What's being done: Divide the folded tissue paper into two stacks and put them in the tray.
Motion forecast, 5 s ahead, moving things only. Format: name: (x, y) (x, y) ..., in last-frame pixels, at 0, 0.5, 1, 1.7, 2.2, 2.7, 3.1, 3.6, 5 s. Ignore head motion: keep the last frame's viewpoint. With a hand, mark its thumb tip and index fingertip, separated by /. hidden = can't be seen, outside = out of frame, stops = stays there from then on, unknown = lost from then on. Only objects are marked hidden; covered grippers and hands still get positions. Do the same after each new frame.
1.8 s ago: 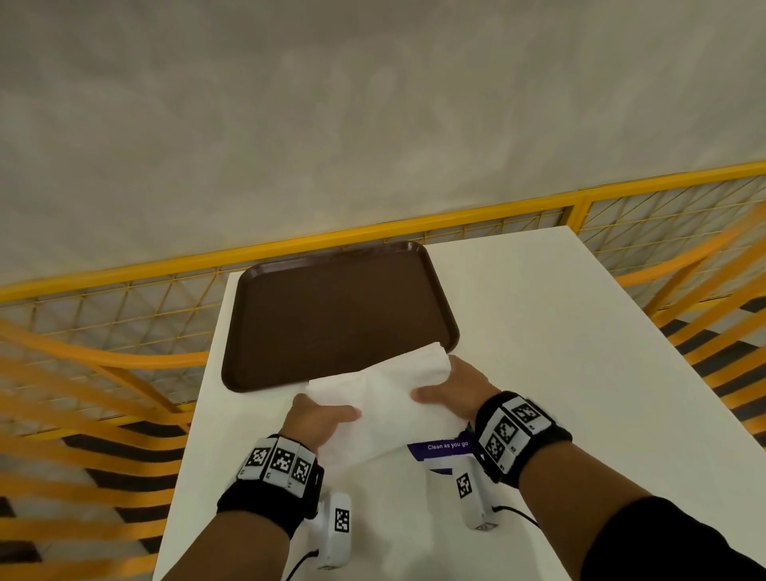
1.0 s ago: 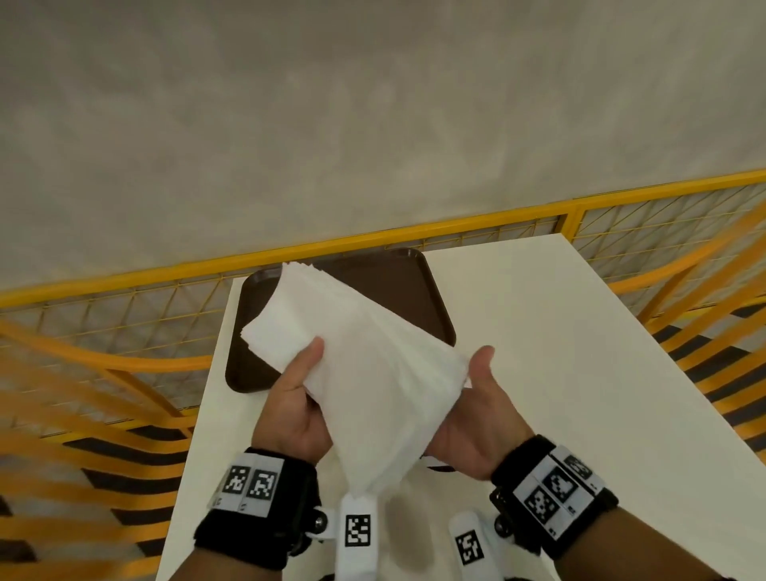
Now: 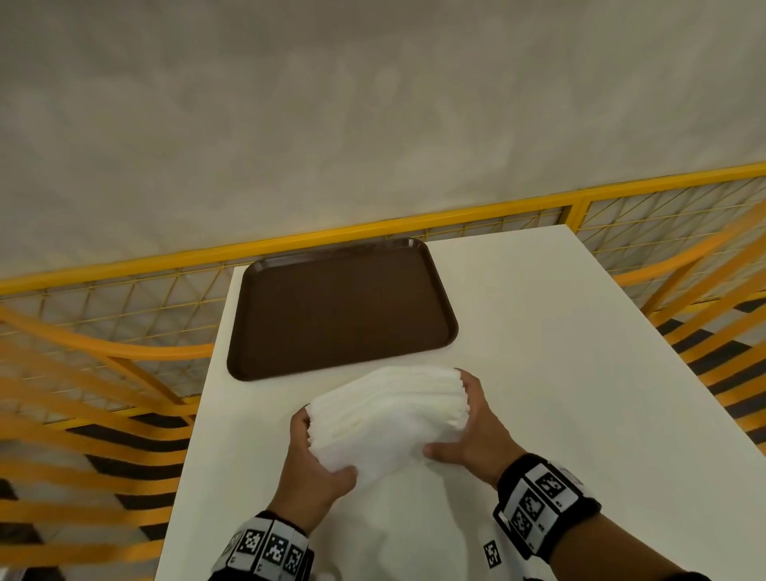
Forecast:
stack of white folded tissues: (387, 419) (389, 419) (391, 444) (405, 480) (386, 474) (376, 434) (384, 447) (388, 444) (361, 437)
left hand: (363, 468)/(321, 406) (357, 466)/(332, 412) (340, 488)/(326, 447) (359, 510)/(330, 476) (359, 475)/(365, 464) (403, 495)/(374, 443) (393, 464)/(383, 447) (384, 460)/(383, 444) (395, 436)/(407, 452)
right hand: (422, 452)/(445, 374) (432, 443)/(441, 385) (443, 452)/(439, 414) (451, 448)/(462, 409) (409, 495)/(403, 464) (397, 458)/(403, 440) (393, 454)/(404, 448) (400, 452)/(404, 446) (394, 446)/(404, 439)

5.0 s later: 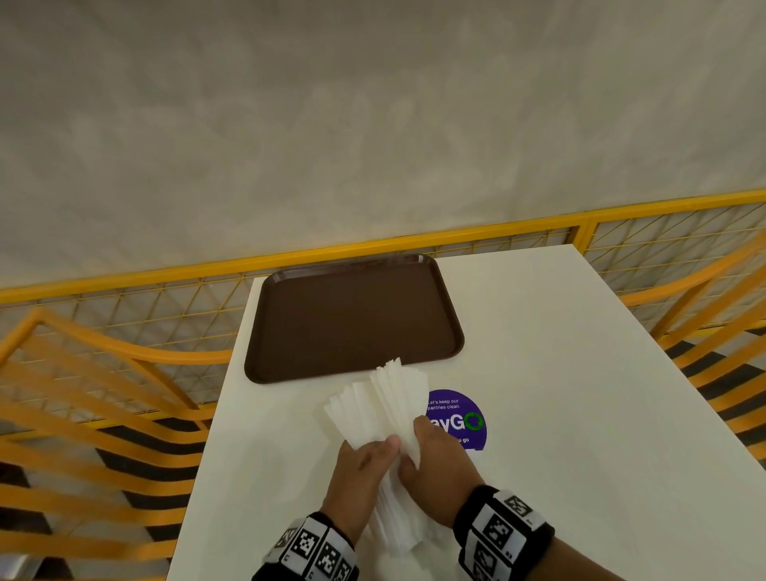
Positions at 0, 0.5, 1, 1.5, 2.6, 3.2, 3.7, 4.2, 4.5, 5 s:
stack of white folded tissues: (369, 437) (397, 465) (395, 439) (396, 446) (328, 328) (330, 314) (330, 315) (329, 319) (328, 321) (329, 326)
stack of white folded tissues: (405, 419) hidden hidden hidden (398, 315) (392, 304) (392, 305) (397, 293) (397, 293) (393, 304)
left hand: (400, 437)/(411, 454) (376, 462)/(385, 455) (379, 449)/(372, 429) (388, 459)/(396, 462) (306, 340)/(308, 313) (368, 342)/(315, 297) (363, 323)/(302, 292) (321, 305)/(278, 310) (311, 317)/(290, 312) (316, 315)/(288, 313)
right hand: (400, 448)/(409, 441) (401, 452)/(427, 393) (398, 459)/(404, 399) (409, 449)/(405, 441) (420, 315)/(425, 287) (363, 336)/(391, 283) (368, 326)/(401, 277) (347, 295)/(357, 292) (325, 302)/(343, 294) (366, 288)/(385, 266)

